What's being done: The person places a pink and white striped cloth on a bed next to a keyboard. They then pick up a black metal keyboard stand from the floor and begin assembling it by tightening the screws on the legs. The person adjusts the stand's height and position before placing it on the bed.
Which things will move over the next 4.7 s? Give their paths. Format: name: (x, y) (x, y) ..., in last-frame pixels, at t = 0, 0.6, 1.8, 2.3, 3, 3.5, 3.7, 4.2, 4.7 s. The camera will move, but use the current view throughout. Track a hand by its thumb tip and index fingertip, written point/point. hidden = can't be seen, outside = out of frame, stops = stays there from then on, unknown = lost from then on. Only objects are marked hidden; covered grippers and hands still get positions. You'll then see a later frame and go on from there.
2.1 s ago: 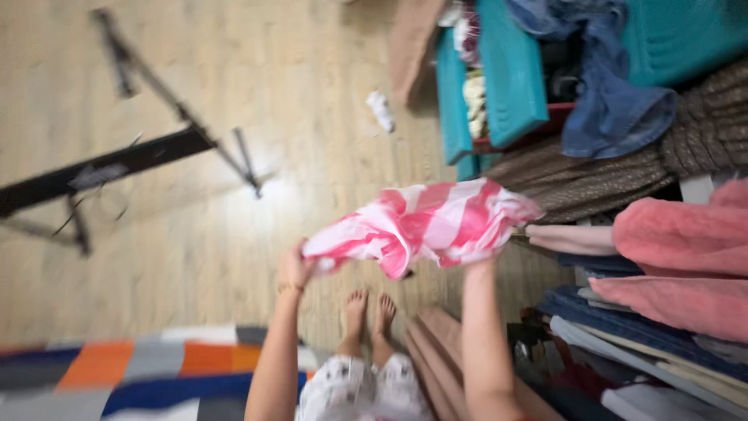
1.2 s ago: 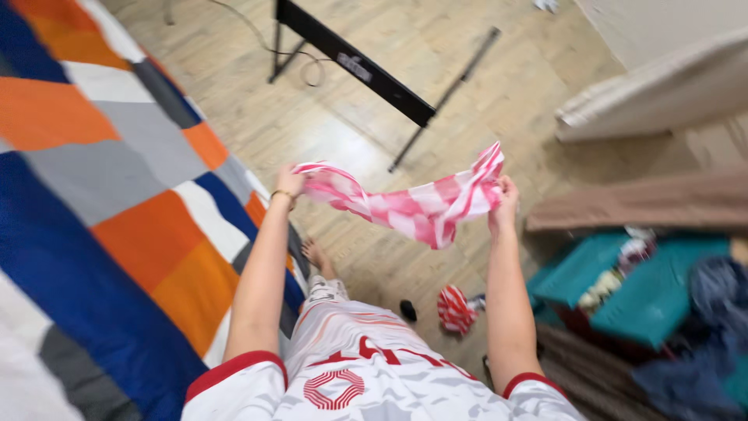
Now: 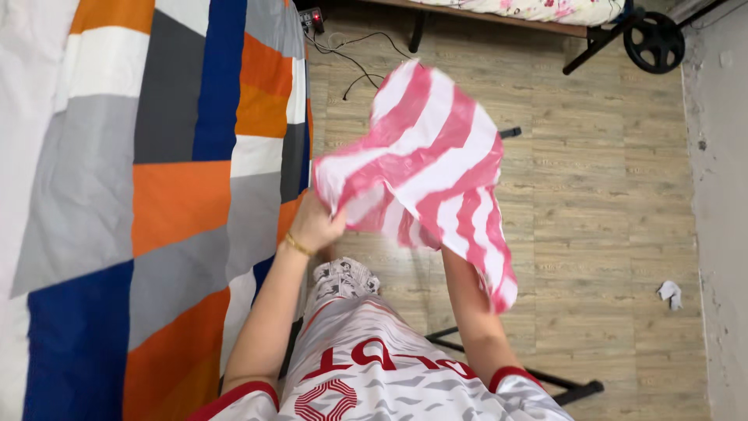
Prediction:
pink and white striped plastic bag: (427, 158) (382, 103) outside outside outside outside outside outside outside
left hand: (340, 207)/(344, 189) (336, 58)/(343, 28) outside outside outside outside outside outside outside
right hand: (431, 189)/(433, 174) (375, 94)/(378, 70) outside outside outside outside outside outside outside

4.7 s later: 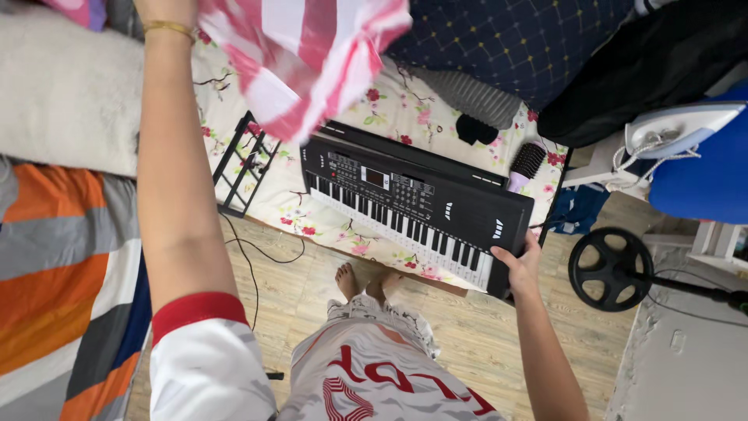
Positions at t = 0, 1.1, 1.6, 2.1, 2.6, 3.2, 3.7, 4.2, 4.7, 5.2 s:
pink and white striped plastic bag: (304, 53) (235, 73) (268, 88) (292, 112) (292, 141) (323, 150) (322, 148) (321, 149) (309, 155) (315, 154)
black electronic keyboard: (411, 213) (394, 205) (380, 225) (372, 209) (380, 210) (396, 213) (402, 218) stops
long black metal crossbar: (421, 156) (421, 156) (421, 156) (421, 156) (421, 156) (421, 156) (414, 161) (431, 159) (458, 217) (472, 225)
left hand: (207, 1)/outside (259, 144)/(239, 110) (275, 159)/(264, 126) (332, 183)/(353, 149) (334, 182)/(352, 147) (378, 185)/(387, 147) (370, 186)/(371, 149) (371, 177)/(365, 140) (356, 166)/(347, 129) (363, 173)/(348, 136)
right hand: (492, 250)/(505, 227) (506, 289)/(503, 262) (484, 293)/(481, 272) (428, 251)/(425, 237) (444, 242)/(444, 235) (450, 220)/(462, 222) (446, 180)/(453, 159) (476, 215)/(491, 198) (512, 269)/(522, 248) (512, 281)/(524, 261)

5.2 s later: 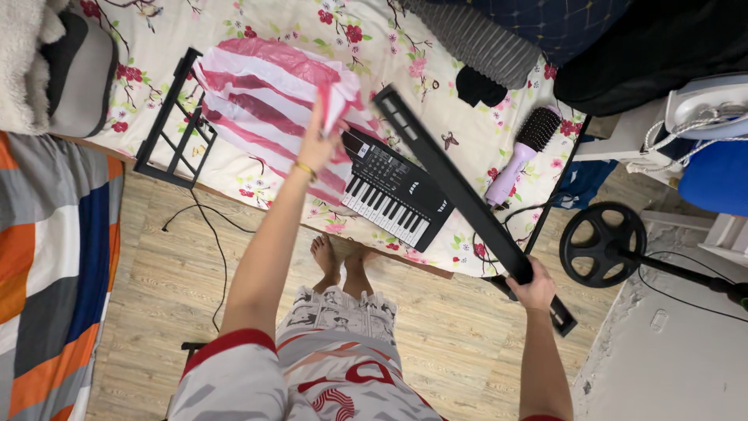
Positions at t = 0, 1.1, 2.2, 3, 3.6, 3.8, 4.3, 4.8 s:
pink and white striped plastic bag: (278, 108) (284, 108) (290, 105) (309, 103) stops
long black metal crossbar: (467, 205) (420, 178) (411, 179) stops
black lattice music rest: (178, 126) (178, 126) (178, 126) (178, 126) (178, 126) (188, 122) (170, 119) (89, 85)
left hand: (336, 140)/(315, 90) (366, 187)/(380, 135) (379, 180)/(391, 128) (203, 178)/(200, 157) (171, 175)/(150, 182) (174, 171)/(180, 176) (136, 161)/(147, 157) (59, 145)/(68, 138)
right hand: (508, 276)/(525, 254) (417, 201)/(430, 178) (381, 171)/(394, 147) (227, 171)/(225, 165) (201, 126)/(192, 98) (209, 124)/(203, 106) (199, 124)/(189, 114) (211, 88)/(205, 86)

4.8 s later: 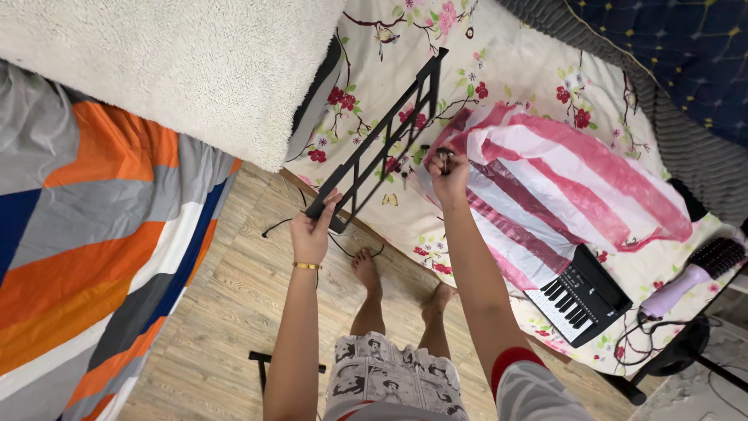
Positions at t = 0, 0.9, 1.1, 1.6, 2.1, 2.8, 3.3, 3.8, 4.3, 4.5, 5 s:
black lattice music rest: (380, 143) (374, 122) stops
black metal Rixton keyboard stand: (262, 374) (262, 374) (262, 374) (262, 374) (262, 374) (262, 374) outside outside outside outside outside
small black knob screws: (444, 160) hidden hidden hidden hidden hidden hidden hidden (388, 184) stops
left hand: (332, 204)/(334, 192) (355, 196)/(349, 188) (413, 230)/(413, 220) (546, 407)/(551, 400) outside outside outside outside outside outside outside
right hand: (453, 150)/(443, 144) (455, 225)/(453, 215) (485, 276)/(483, 270) outside outside outside outside (287, 415)/(283, 414) (285, 408)/(286, 406) (285, 409)/(282, 408) (283, 403)/(290, 403)

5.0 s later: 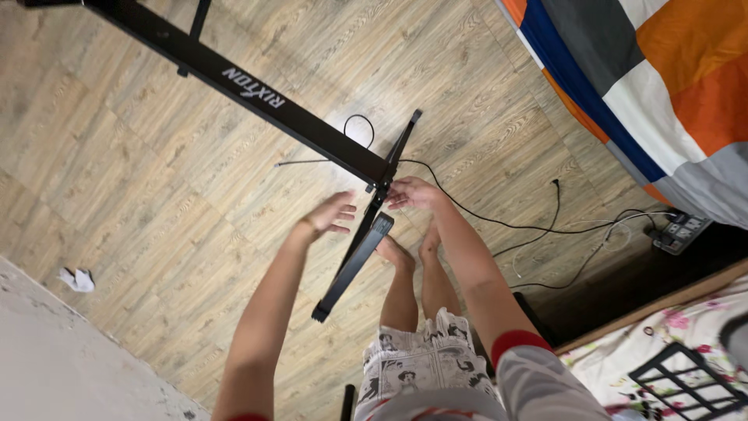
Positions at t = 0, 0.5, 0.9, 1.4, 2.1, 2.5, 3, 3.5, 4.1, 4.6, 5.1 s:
left hand: (353, 191)/(352, 193) (369, 168)/(370, 179) (367, 169)/(366, 177) (366, 170)/(366, 176) (365, 171)/(363, 174) (369, 171)/(367, 177) stops

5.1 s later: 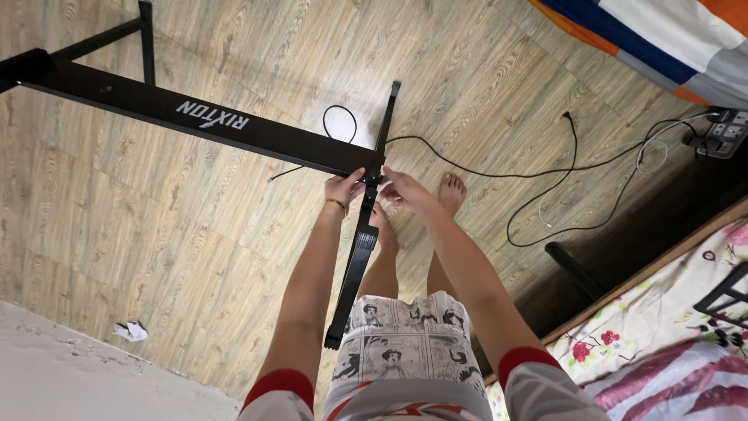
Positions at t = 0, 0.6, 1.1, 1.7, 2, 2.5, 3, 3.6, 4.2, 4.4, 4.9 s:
right hand: (387, 168)/(382, 185) (394, 166)/(392, 173) (383, 174)/(382, 187) (386, 169)/(381, 189) (384, 184)/(384, 176) (389, 169)/(383, 191) (391, 180)/(394, 177) (385, 177)/(381, 183) (386, 177)/(382, 184) (386, 171)/(381, 188) (393, 185)/(390, 178)

